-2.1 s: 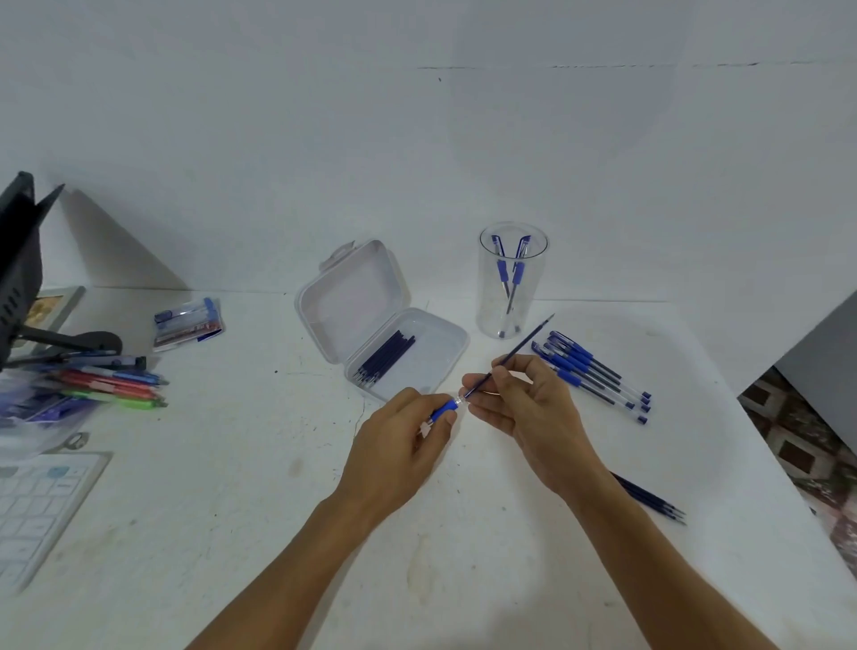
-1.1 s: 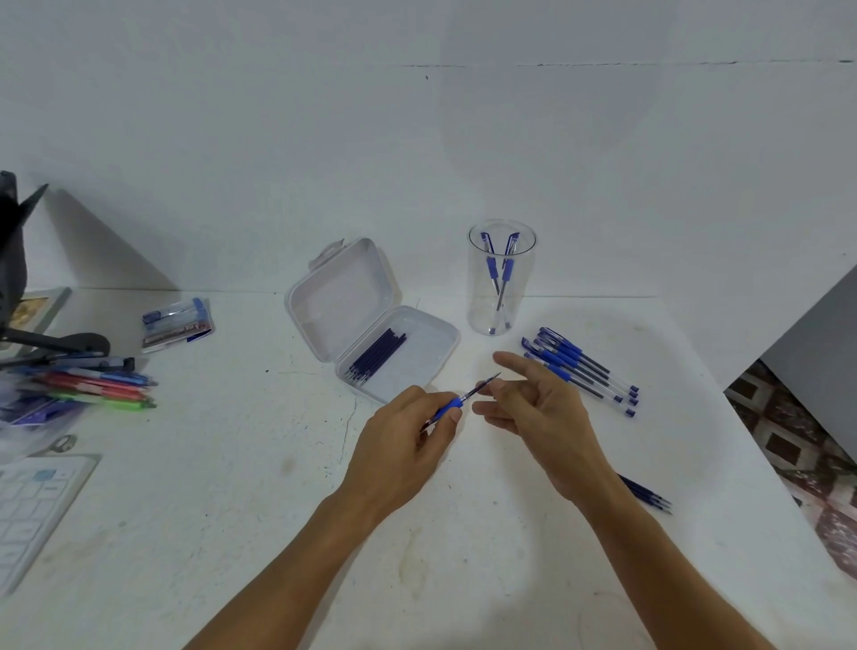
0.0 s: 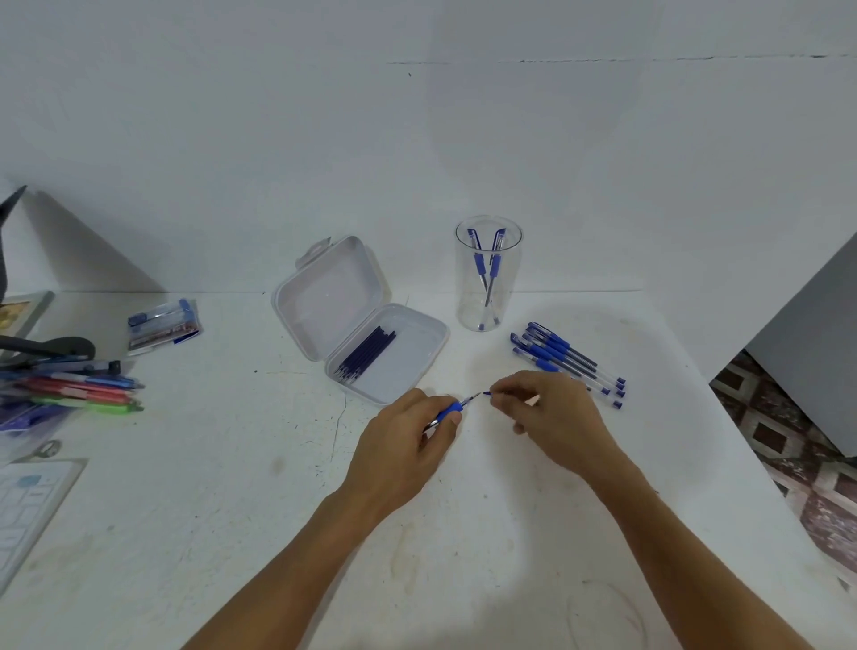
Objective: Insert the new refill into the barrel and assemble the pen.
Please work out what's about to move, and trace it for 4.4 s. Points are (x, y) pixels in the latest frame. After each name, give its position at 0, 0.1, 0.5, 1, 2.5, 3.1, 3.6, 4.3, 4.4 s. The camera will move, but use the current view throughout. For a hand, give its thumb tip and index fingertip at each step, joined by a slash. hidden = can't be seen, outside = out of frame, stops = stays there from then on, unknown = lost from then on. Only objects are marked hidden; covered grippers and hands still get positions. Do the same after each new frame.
small metal pen tip: (489, 394) (488, 392) (480, 396) (472, 404) (477, 411) (480, 407) (472, 393) stops
left hand: (460, 410)/(459, 396) (462, 410)/(461, 398) (462, 410)/(462, 396) (464, 412)/(464, 399) (467, 411)/(478, 408) (470, 411)/(474, 404) (457, 402)/(459, 390) stops
right hand: (497, 394)/(491, 388) (497, 385)/(488, 381) (496, 387)/(483, 380) (471, 393)/(474, 401) (477, 399)/(474, 404) (479, 395)/(479, 405) (500, 391)/(501, 369) (509, 381)/(490, 381) (515, 374)/(496, 373)

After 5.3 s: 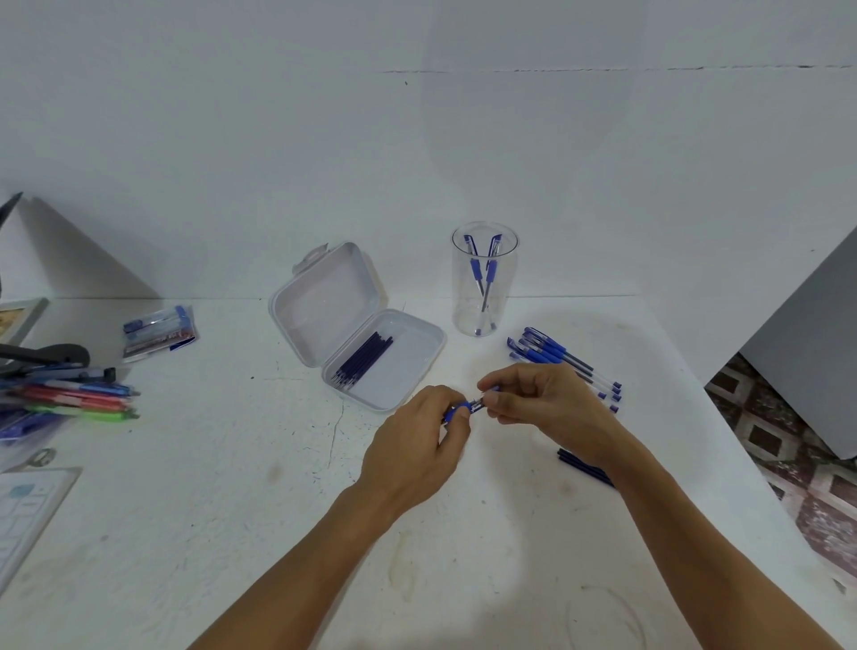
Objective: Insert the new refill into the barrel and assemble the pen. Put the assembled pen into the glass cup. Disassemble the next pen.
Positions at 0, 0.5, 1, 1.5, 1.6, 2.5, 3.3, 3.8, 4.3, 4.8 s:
clear pen with blue grip: (451, 413) (460, 400) (517, 266) (494, 254) (489, 266) (481, 286) stops
pen cap with blue clip: (483, 399) (493, 382) (574, 238) (518, 221) (512, 232) hidden hidden hidden hidden hidden
clear pen with blue grip: hidden hidden hidden hidden hidden (543, 365) (489, 353) (464, 397) (446, 407) (452, 409)
pen cap with blue clip: hidden hidden hidden hidden hidden (520, 352) (499, 330) (482, 386) (504, 397) (502, 413)
left hand: (465, 409)/(466, 407) (470, 392)/(462, 419) (461, 274)/(465, 262) (475, 267)/(467, 235) (475, 266)/(467, 234) (504, 349)/(506, 334) (493, 344)/(508, 354) (489, 393)/(462, 423) (457, 400)/(455, 413) (464, 403)/(463, 402)
right hand: (488, 396)/(478, 385) (488, 383)/(480, 374) (557, 245)/(564, 216) (510, 230)/(509, 206) (507, 240)/(505, 219) (536, 361)/(537, 364) (505, 349)/(488, 348) (495, 379)/(484, 376) (504, 399)/(509, 391) (502, 411)/(506, 394)

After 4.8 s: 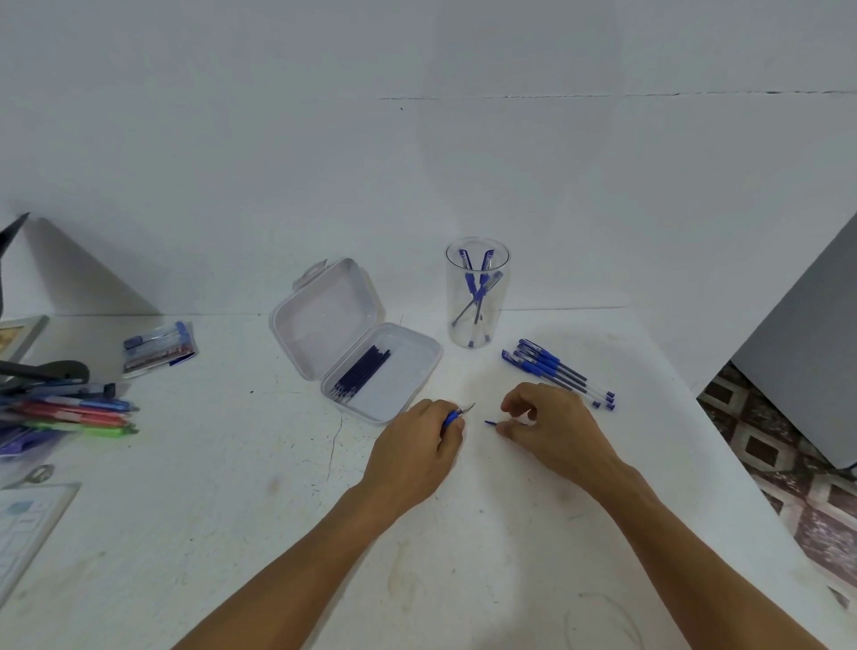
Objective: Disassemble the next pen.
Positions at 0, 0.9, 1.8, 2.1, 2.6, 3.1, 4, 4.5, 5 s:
clear pen with blue grip: (449, 420) (463, 414) (460, 418) (455, 416) (445, 418) (445, 420) (443, 423) (465, 426) (464, 433)
small metal pen tip: (469, 407) (476, 410) (476, 411) (491, 395) (488, 405) stops
dark ink refill: hidden hidden hidden (468, 410) (458, 411) (460, 413) (521, 396) (585, 459) (609, 470)
bunch of dark ink refills: (588, 474) (588, 474) (588, 474) (588, 474) (588, 474) (588, 474) (588, 474) (588, 474) (611, 496)
left hand: (461, 413)/(460, 412) (470, 413)/(471, 414) (468, 415)/(472, 413) (462, 413)/(464, 410) (450, 415)/(452, 411) (454, 416)/(453, 415) (450, 419)/(457, 409) (475, 423)/(474, 419) (476, 427)/(474, 430)
right hand: (498, 421)/(501, 404) (477, 404)/(470, 404) (470, 400)/(469, 401) (492, 398)/(485, 391) (488, 402)/(486, 392) (479, 407)/(484, 394) (552, 392)/(544, 391) (615, 480)/(612, 479) (594, 495)/(605, 459)

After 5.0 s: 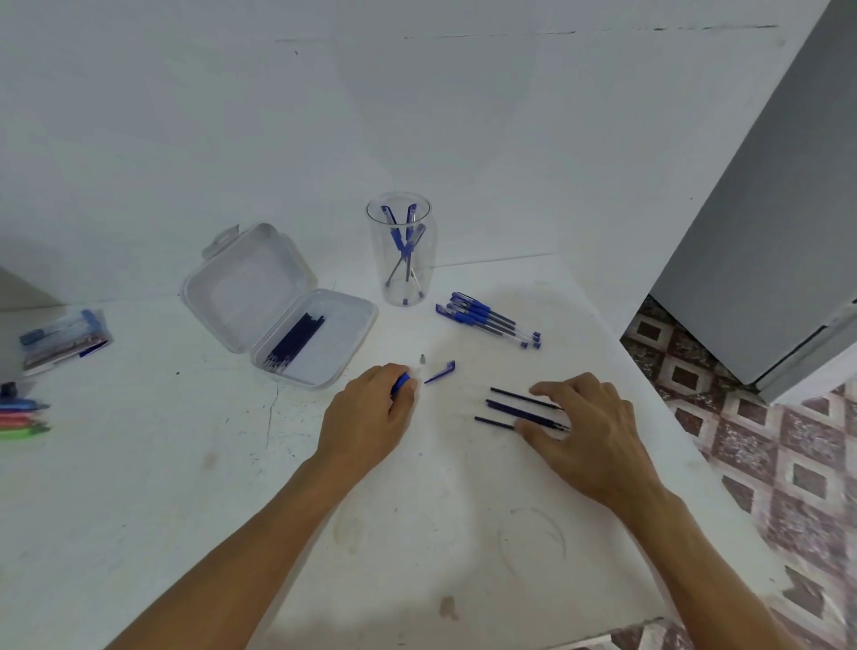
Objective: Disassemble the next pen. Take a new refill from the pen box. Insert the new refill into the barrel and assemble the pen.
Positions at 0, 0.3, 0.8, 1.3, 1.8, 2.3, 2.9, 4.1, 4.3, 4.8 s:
clear pen with blue grip: (399, 385) (403, 387) (407, 386) (387, 378) (294, 382) (279, 376) (289, 373) (374, 369) stops
dark ink refill: (533, 399) (521, 405) (517, 407) hidden hidden hidden hidden hidden hidden hidden
bunch of dark ink refills: (526, 417) (520, 410) (516, 407) hidden hidden hidden hidden (464, 392) stops
dark blue ink refill: hidden hidden hidden hidden hidden (308, 350) (303, 331) (429, 311) (415, 325) (396, 351)
left hand: (409, 377)/(410, 381) (416, 379)/(413, 384) (419, 378)/(418, 379) (399, 370)/(401, 368) (301, 378)/(298, 395) (287, 372)/(285, 386) (298, 366)/(297, 370) (388, 363)/(390, 358) stops
right hand: (521, 423)/(530, 391) (501, 407)/(501, 387) (497, 403)/(499, 386) (464, 370)/(460, 362) (328, 336)/(316, 327) (317, 336)/(312, 334) (320, 304)/(318, 307) (426, 317)/(419, 315) (413, 334)/(406, 336) (418, 347)/(400, 336)

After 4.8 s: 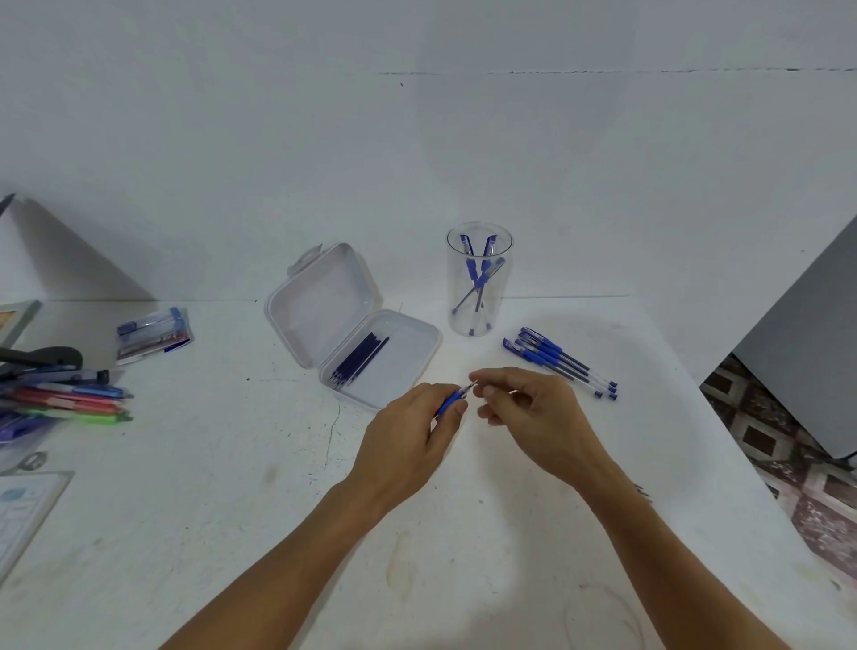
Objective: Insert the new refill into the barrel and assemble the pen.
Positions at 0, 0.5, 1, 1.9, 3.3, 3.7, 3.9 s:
clear pen with blue grip: (447, 403) (444, 410) (444, 411) (457, 417) (462, 414) (467, 412) (464, 402)
left hand: (463, 401)/(463, 393) (457, 407)/(453, 409) (458, 408)/(456, 410) (470, 415)/(466, 425) (473, 416)/(474, 422) (479, 414)/(475, 417) (475, 403)/(468, 402)
right hand: (490, 387)/(471, 373) (525, 387)/(514, 381) (494, 382)/(488, 377) (478, 393)/(480, 405) (479, 403)/(477, 411) (482, 397)/(479, 403) (488, 376)/(482, 377)

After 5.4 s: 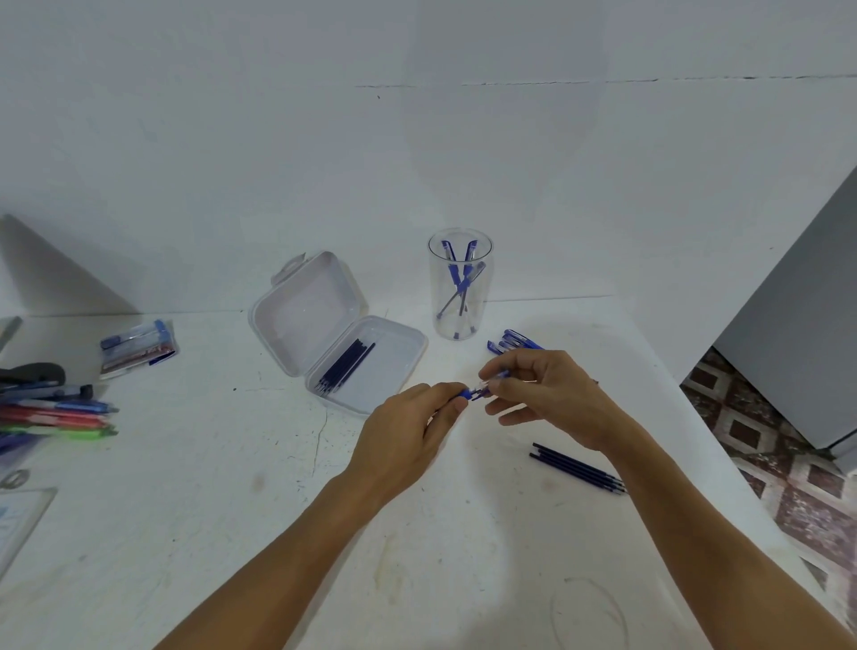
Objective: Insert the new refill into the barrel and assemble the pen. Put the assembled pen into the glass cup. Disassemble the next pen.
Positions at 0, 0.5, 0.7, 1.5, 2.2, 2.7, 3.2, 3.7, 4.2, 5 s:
clear pen with blue grip: (455, 398) (454, 401) (457, 391) (514, 228) (470, 278) hidden hidden hidden hidden hidden
pen cap with blue clip: (487, 389) (485, 390) (488, 374) (560, 198) (479, 246) hidden hidden hidden hidden hidden
clear pen with blue grip: (534, 368) (534, 368) (534, 368) (534, 368) (534, 368) (520, 360) (522, 371) (482, 388) (446, 425) (418, 424)
pen cap with blue clip: hidden hidden hidden (497, 345) (497, 345) (497, 346) (497, 359) (467, 335) (480, 409) (475, 420)
left hand: (462, 396)/(466, 387) (457, 383)/(443, 411) (462, 371)/(452, 405) (474, 297)/(421, 262) (488, 299)/(448, 265) (452, 319)/(436, 292) (475, 363)/(479, 351) (479, 355)/(490, 359) (460, 419)/(461, 423) (426, 425)/(422, 428)
right hand: (491, 385)/(481, 379) (478, 394)/(467, 388) (485, 377)/(474, 368) (553, 206)/(548, 203) (481, 254)/(478, 238) (525, 345)/(516, 341) (521, 361)/(521, 358) (485, 371)/(470, 363) (465, 406)/(457, 403) (464, 420)/(465, 411)

